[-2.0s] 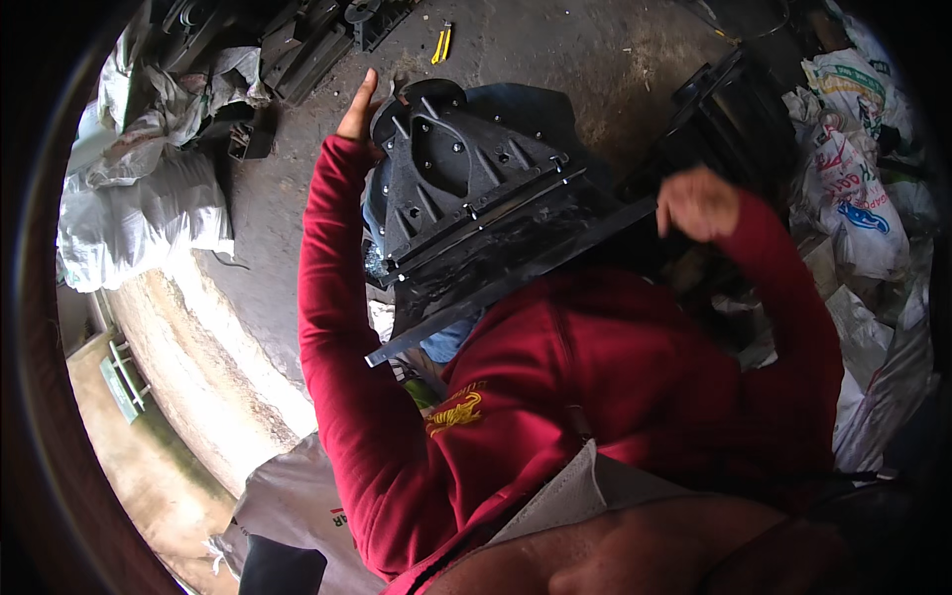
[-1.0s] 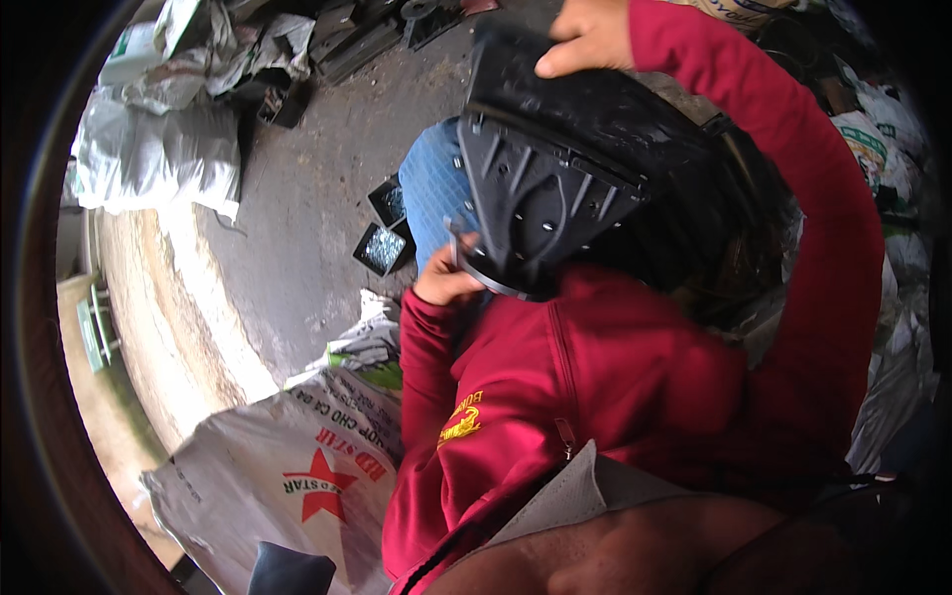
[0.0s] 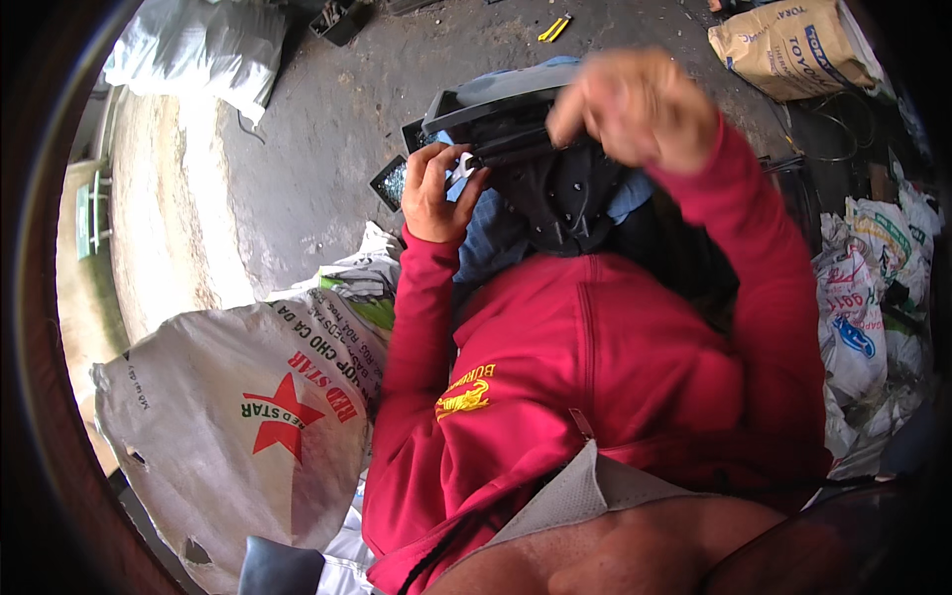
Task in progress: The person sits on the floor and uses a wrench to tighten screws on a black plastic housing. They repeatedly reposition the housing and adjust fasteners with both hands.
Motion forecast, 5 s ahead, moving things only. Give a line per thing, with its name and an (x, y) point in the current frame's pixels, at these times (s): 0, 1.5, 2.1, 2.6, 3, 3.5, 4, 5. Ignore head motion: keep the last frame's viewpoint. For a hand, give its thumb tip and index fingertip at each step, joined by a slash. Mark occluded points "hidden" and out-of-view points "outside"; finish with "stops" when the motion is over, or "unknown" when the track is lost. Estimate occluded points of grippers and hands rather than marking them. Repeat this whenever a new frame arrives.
black plastic housing: (533, 149) (556, 128) (556, 128) (556, 128) (556, 128) (556, 128) (546, 133) (549, 131)
silver open-end wrench: (458, 170) (468, 216) (515, 225) (448, 206) (376, 136) (541, 234) (442, 160) (444, 165)
left hand: (482, 171)/(464, 145) (501, 223)/(497, 187) (522, 231)/(509, 212) (479, 210)/(458, 197) (392, 135)/(394, 133) (525, 232)/(537, 210) (444, 160)/(441, 142) (443, 165)/(445, 150)
right hand: (588, 98)/(563, 133) (530, 172)/(485, 184) (532, 205)/(492, 180) (531, 184)/(492, 177) (552, 178)/(505, 168) (534, 191)/(495, 184) (542, 161)/(525, 136) (501, 174)/(484, 148)

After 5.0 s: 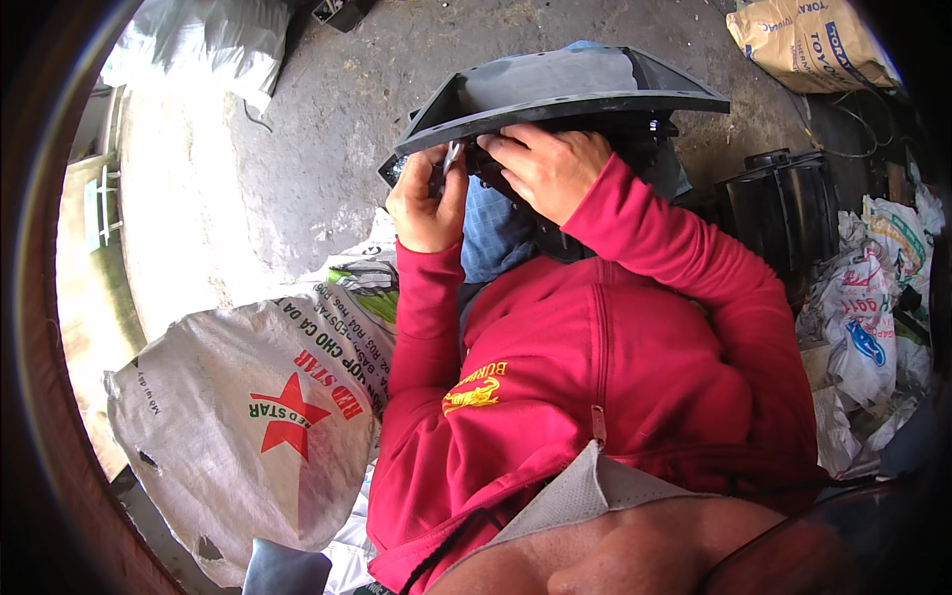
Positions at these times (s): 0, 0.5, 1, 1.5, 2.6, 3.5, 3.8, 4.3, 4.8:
silver open-end wrench: (448, 161) (440, 171) (453, 164) (450, 171) (465, 179) (474, 187) (469, 190) stops
left hand: (447, 160)/(448, 145) (452, 171)/(443, 153) (464, 165)/(461, 148) (466, 166)/(464, 147) (485, 169)/(469, 146) (502, 182)/(473, 147) (495, 180)/(473, 141) (497, 180)/(467, 141) (499, 180)/(460, 142)

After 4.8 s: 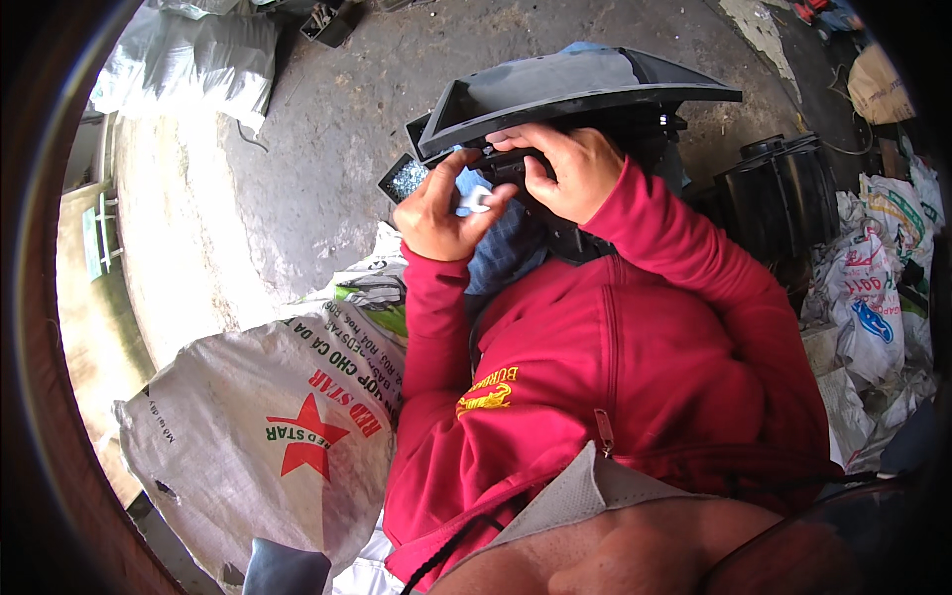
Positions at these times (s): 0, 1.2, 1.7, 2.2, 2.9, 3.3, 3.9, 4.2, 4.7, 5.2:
silver open-end wrench: (473, 201) (452, 194) (590, 251) (545, 162) (553, 174) (560, 190) stops
left hand: (506, 187)/(464, 150) (484, 183)/(454, 157) (587, 233)/(608, 198) (555, 157)/(557, 133) (555, 157)/(552, 118) (552, 171)/(560, 125) (544, 177)/(549, 128) (554, 171)/(552, 123) (559, 176)/(546, 123) (559, 190)/(554, 123)
right hand: (526, 162)/(493, 133) (542, 154)/(500, 132) (613, 154)/(576, 141) (628, 150)/(629, 107) (571, 160)/(575, 127) stops

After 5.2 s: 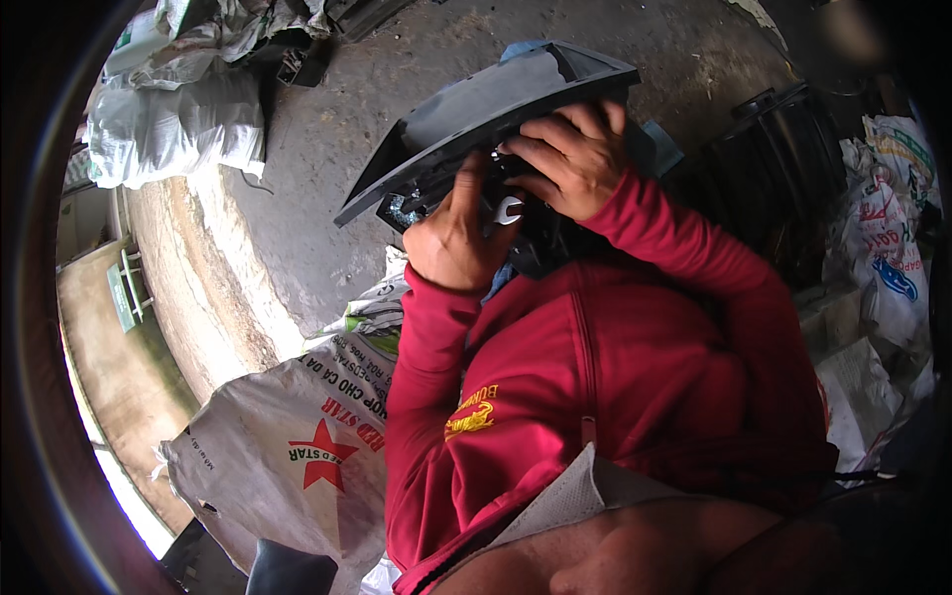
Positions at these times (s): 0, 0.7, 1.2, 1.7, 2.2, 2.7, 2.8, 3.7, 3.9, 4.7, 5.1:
black plastic housing: (495, 137) (495, 139) (496, 137) (496, 138) (499, 159) (493, 169) (494, 157) (498, 134) (499, 132) (492, 138) (492, 138)
silver open-end wrench: (504, 213) (492, 207) (495, 214) (493, 205) (497, 259) (508, 256) (508, 249) (484, 165) (481, 161) (479, 201) (494, 208)
left hand: (507, 210)/(481, 149) (502, 206)/(476, 154) (508, 203)/(482, 158) (493, 206)/(476, 158) (502, 262)/(503, 247) (501, 261)/(502, 240) (499, 259)/(500, 240) (477, 162)/(466, 136) (474, 174)/(462, 143) (487, 191)/(470, 158) (502, 200)/(471, 155)

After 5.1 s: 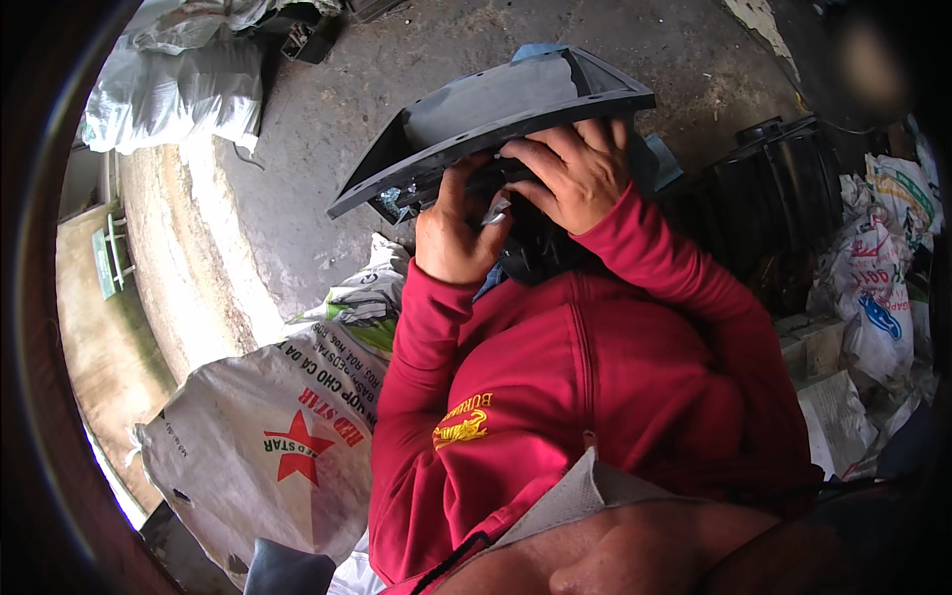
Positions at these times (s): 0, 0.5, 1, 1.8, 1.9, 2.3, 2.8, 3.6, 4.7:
black plastic housing: (500, 137) (502, 135) (498, 135) (507, 145) (513, 145) (514, 152) (533, 170) (514, 165) (520, 165)
silver open-end wrench: (494, 210) (504, 208) (497, 204) (467, 207) (473, 216) (482, 192) (461, 128) (343, 221) (411, 136)
left hand: (504, 203)/(477, 153) (495, 203)/(488, 157) (498, 200)/(486, 152) (462, 206)/(456, 163) (460, 208)/(455, 168) (478, 189)/(468, 158) (471, 166)/(458, 127) (340, 255)/(346, 220) (403, 203)/(406, 158)
right hand: (518, 186)/(507, 150) (516, 184)/(512, 147) (515, 185)/(511, 148) (523, 182)/(511, 148) (529, 185)/(518, 150) (536, 168)/(524, 138) (530, 145)/(522, 114) (536, 145)/(519, 122) (537, 151)/(529, 126)

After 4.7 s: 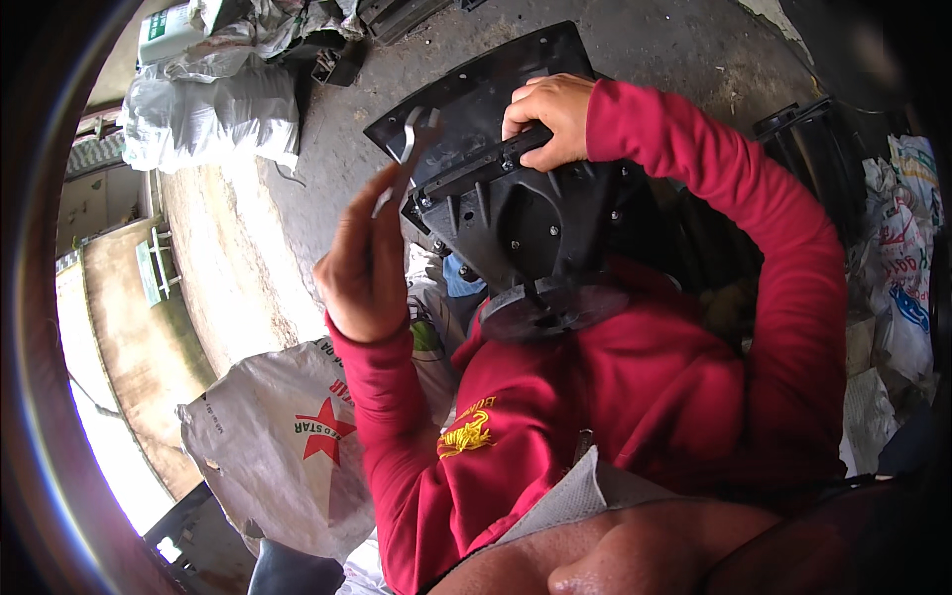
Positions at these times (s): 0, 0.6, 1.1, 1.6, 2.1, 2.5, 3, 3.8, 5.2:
black plastic housing: (513, 176) (513, 178) (505, 154) (511, 162) (515, 164) (510, 163) (505, 159) (512, 164) (504, 172)
silver open-end wrench: (403, 161) (472, 186) (377, 172) (506, 176) (522, 198) (523, 201) (522, 188) (526, 204) (525, 215)
left hand: (402, 216)/(400, 179) (433, 217)/(435, 192) (392, 181)/(393, 170) (506, 195)/(477, 164) (513, 212)/(489, 174) (509, 218)/(487, 178) (502, 206)/(480, 165) (506, 211)/(497, 167) (517, 224)/(497, 175)
right hand: (527, 161)/(519, 138) (529, 164)/(518, 140) (518, 134)/(501, 107) (541, 175)/(523, 150) (558, 190)/(527, 160) (563, 199)/(501, 142) (547, 174)/(475, 139) (575, 177)/(519, 147) (542, 182)/(509, 165)

